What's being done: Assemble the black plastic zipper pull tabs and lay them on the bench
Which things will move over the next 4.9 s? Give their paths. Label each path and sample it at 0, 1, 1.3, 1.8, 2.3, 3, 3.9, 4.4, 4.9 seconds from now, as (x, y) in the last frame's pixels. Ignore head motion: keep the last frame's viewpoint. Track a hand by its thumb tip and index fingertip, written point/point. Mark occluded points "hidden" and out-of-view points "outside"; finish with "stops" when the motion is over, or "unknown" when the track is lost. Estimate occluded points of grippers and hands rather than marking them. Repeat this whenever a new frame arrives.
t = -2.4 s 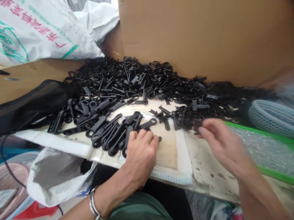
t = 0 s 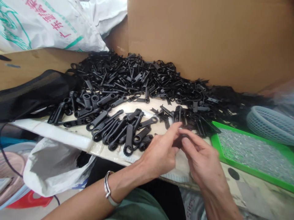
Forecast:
black notched cover strip: (180, 141) (179, 143) (181, 142) (179, 141) (180, 143) (178, 147) (177, 147) hidden hidden
black ring-ended pull tab body: (177, 142) (179, 144) (180, 144) (178, 140) (180, 142) (178, 147) (177, 147) (163, 132) hidden
left hand: (177, 149)/(182, 124) (178, 148)/(183, 141) (181, 150)/(183, 142) (191, 153)/(185, 145) (182, 150)/(180, 157) (181, 156)/(178, 162) (178, 158)/(179, 163) (155, 144)/(162, 131) (147, 125)/(147, 129)
right hand: (182, 138)/(179, 130) (177, 141)/(184, 136) (182, 141)/(189, 136) (184, 146)/(179, 142) (192, 140)/(185, 128) (183, 139)/(177, 139) (173, 149)/(173, 144) (180, 128)/(177, 126) (174, 122)/(171, 121)

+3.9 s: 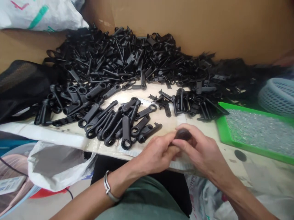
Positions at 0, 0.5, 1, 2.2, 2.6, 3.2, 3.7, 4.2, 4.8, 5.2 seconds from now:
black notched cover strip: (180, 136) hidden hidden (146, 124) stops
black ring-ended pull tab body: (180, 136) (163, 122) hidden (146, 125) stops
black ring-ended pull tab body: hidden hidden hidden (184, 122) (182, 124) (184, 126) (181, 130) (181, 135) (178, 124) (178, 129)
black notched cover strip: hidden hidden hidden (198, 126) (187, 122) (187, 125) (182, 128) (182, 134) (187, 126) (178, 132)
left hand: (181, 148)/(182, 152) (155, 135)/(162, 120) (145, 115)/(145, 120) (190, 123)/(193, 122) (186, 127)/(191, 119) (181, 133)/(190, 122) (186, 136)/(190, 124) (187, 141)/(193, 130) (196, 134)/(191, 128) (188, 135)/(188, 132)
right hand: (175, 138)/(175, 132) (183, 114)/(178, 112) (176, 108)/(171, 108) (201, 136)/(199, 130) (187, 129)/(188, 124) (192, 121)/(191, 109) (194, 121)/(189, 116) (189, 131)/(190, 123) (196, 127)/(196, 124) (190, 135)/(190, 127)

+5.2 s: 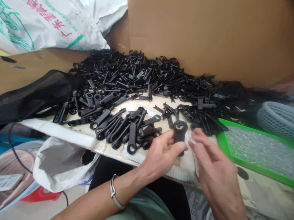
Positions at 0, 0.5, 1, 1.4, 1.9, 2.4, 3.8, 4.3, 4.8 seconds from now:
black ring-ended pull tab body: (180, 137) (196, 153) (198, 152) (197, 154) (197, 152) (196, 156) (181, 149) (187, 154) (188, 153)
black notched cover strip: (180, 140) (194, 153) (197, 151) (197, 153) (196, 151) (196, 155) (181, 146) (188, 152) (189, 152)
left hand: (189, 143)/(188, 141) (184, 164)/(191, 167) (186, 163)/(201, 158) (182, 167)/(200, 154) (194, 161)/(209, 152) (186, 167)/(201, 153) (184, 150)/(185, 158) (186, 162)/(194, 152) (191, 161)/(196, 156)
right hand: (191, 144)/(191, 137) (185, 158)/(184, 146) (184, 157)/(187, 147) (186, 157)/(187, 152) (195, 153)/(191, 147) (188, 159)/(186, 152) (189, 153)/(191, 139) (198, 146)/(195, 141) (194, 148)/(193, 143)

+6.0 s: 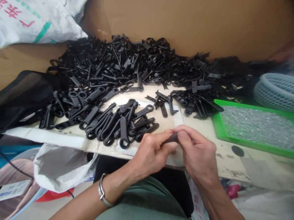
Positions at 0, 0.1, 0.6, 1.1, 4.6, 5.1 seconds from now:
black ring-ended pull tab body: (172, 138) (173, 135) (180, 141) (180, 142) (169, 147) (165, 148)
black notched cover strip: (172, 137) (174, 133) (180, 140) (180, 141) hidden hidden
left hand: (176, 144)/(179, 149) (178, 141)/(180, 145) (178, 149)/(195, 138) (176, 151)/(189, 139) (179, 148)/(176, 147) (169, 140)/(176, 150)
right hand: (179, 130)/(174, 130) (184, 126)/(175, 127) (173, 143)/(177, 137) (172, 142)/(178, 141) unknown

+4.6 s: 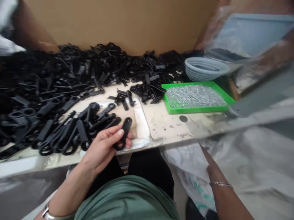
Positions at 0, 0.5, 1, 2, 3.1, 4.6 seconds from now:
black ring-ended pull tab body: (123, 133) (120, 136) (116, 136) (110, 132) (113, 134) (105, 132)
black notched cover strip: hidden hidden hidden (122, 129) (114, 131) (106, 127)
left hand: (129, 131)/(132, 132) (119, 127)/(130, 134) (117, 136)/(127, 133) (109, 131)/(117, 120) (113, 142)/(121, 131) (109, 128)/(116, 122)

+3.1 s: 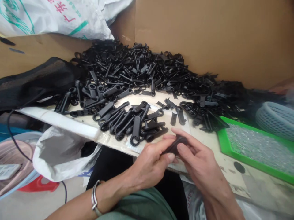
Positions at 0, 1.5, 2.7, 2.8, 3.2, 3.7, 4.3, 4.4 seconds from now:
black ring-ended pull tab body: (175, 146) (182, 144) (188, 149) (188, 148) (195, 153) (185, 139) (183, 138) (182, 143)
black notched cover strip: (177, 144) (183, 139) (188, 148) (189, 147) (195, 152) (185, 138) (183, 137) (183, 142)
left hand: (175, 155)/(186, 149) (183, 143)/(184, 137) (177, 153)/(180, 155) (178, 152)/(181, 152) (178, 158)/(191, 157) (173, 159)/(188, 152) (181, 153)/(185, 160) (175, 155)/(183, 153)
right hand: (177, 142)/(173, 130) (193, 136)/(183, 127) (179, 148)/(180, 150) (179, 147)/(180, 146) (179, 154)/(182, 151) (176, 152)/(178, 149) (180, 147)/(178, 140) (179, 152)/(176, 143)

